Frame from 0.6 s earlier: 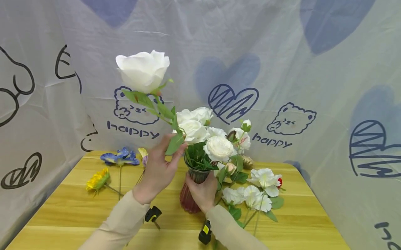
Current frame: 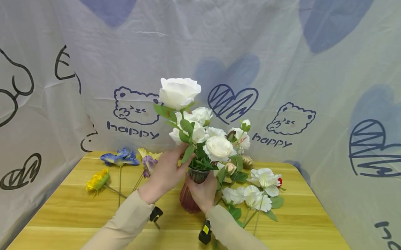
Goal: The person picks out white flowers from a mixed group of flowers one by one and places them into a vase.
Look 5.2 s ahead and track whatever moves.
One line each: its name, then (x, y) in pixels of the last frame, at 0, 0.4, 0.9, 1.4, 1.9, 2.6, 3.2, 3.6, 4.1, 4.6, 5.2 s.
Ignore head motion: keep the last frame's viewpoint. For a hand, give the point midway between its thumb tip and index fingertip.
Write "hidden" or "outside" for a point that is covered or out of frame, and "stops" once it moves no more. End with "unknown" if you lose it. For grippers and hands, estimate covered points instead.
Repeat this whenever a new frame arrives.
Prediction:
white rose with leafy stem: (179, 96) (182, 105) (172, 110) (177, 112) (183, 118) (186, 124) (190, 126) (182, 133) (160, 141) stops
ribbed dark red glass vase: (194, 192) (194, 192) (194, 192) (194, 192) (194, 192) (194, 192) (194, 192) (194, 192) (193, 192) (181, 191) (171, 189)
left hand: (194, 150) (194, 155) (189, 154) (188, 148) (191, 153) (191, 156) (190, 157) (185, 158) (172, 160) (166, 166) (148, 172)
right hand: (193, 166) (194, 167) (193, 166) (193, 166) (194, 167) (194, 165) (193, 166) (193, 166) (192, 166) (178, 166) (173, 169)

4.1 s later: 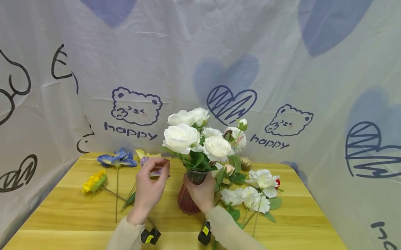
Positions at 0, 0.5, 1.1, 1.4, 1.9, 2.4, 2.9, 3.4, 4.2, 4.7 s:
ribbed dark red glass vase: (192, 193) (179, 192) (169, 191) stops
white iris: hidden (209, 170) (209, 170) (209, 170) (209, 170) (209, 170) (208, 170) (204, 169) (202, 165) (205, 162)
left hand: (171, 161) (165, 167) (146, 173) (151, 180) (177, 196) (185, 204) (185, 204) (186, 199) (172, 181) (171, 181)
right hand: (191, 167) (177, 167) (171, 170) (183, 179) (210, 187) (207, 203) (207, 199) (209, 192) (206, 189) (205, 191)

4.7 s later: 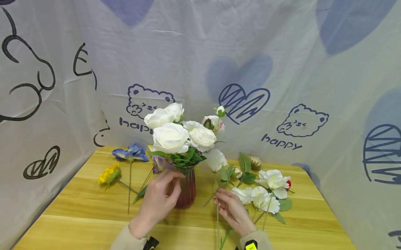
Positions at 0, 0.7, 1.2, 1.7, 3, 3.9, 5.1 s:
white iris: (215, 160) (213, 164) (212, 169) (215, 178) (240, 178) (247, 153) (273, 120)
peach rosebud with leafy stem: (236, 174) (237, 172) (236, 172) (236, 171) (231, 165) (227, 165) (227, 165)
left hand: (182, 177) (208, 201) (214, 196) (215, 173) (212, 171) (207, 200) (179, 170)
right hand: (214, 188) (215, 189) (215, 194) (220, 204) (245, 212) (242, 192) (231, 154)

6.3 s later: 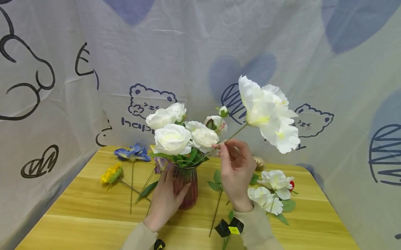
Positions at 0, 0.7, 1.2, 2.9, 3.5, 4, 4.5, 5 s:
white iris: (266, 114) (230, 120) (223, 127) hidden (200, 162) stops
left hand: (182, 171) (182, 171) (182, 171) (180, 172) (180, 175) (180, 185) (192, 193) (209, 203)
right hand: (220, 144) (201, 148) (195, 154) unknown

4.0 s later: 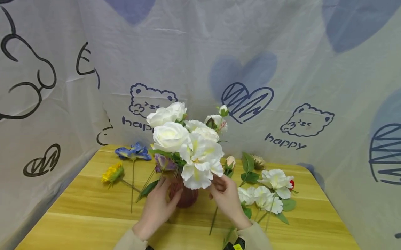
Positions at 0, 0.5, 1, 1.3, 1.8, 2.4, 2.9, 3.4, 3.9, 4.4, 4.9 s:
white iris: (268, 199) (268, 199) (268, 199) (268, 199) (268, 199) (266, 197) (266, 194) (265, 192) (266, 187) (272, 180) (273, 175)
left hand: (180, 184) (192, 192) (209, 202) (216, 209) (219, 213) (218, 213) (218, 212) (217, 211) (216, 211) (211, 203) (184, 179)
right hand: (206, 176) (225, 186) (248, 202) (251, 213) (249, 214) (247, 215) (253, 203) (254, 201) (253, 201) (255, 195) (253, 188)

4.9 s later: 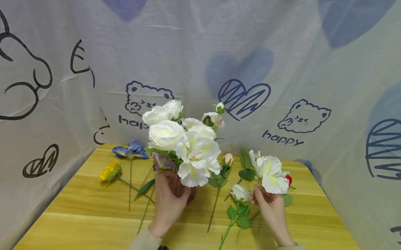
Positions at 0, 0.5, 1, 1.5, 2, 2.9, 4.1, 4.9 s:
ribbed dark red glass vase: (180, 189) (187, 192) (196, 190) (200, 187) stops
white iris: (269, 172) (272, 172) (275, 172) (281, 164) (302, 164) (288, 165) (239, 160) (205, 159)
left hand: (181, 177) (183, 163) (195, 165) (198, 166) (199, 168) (202, 181) (194, 158) (192, 161)
right hand: (250, 185) (252, 183) (253, 180) (252, 169) (257, 158) (249, 157) (226, 165) (198, 163)

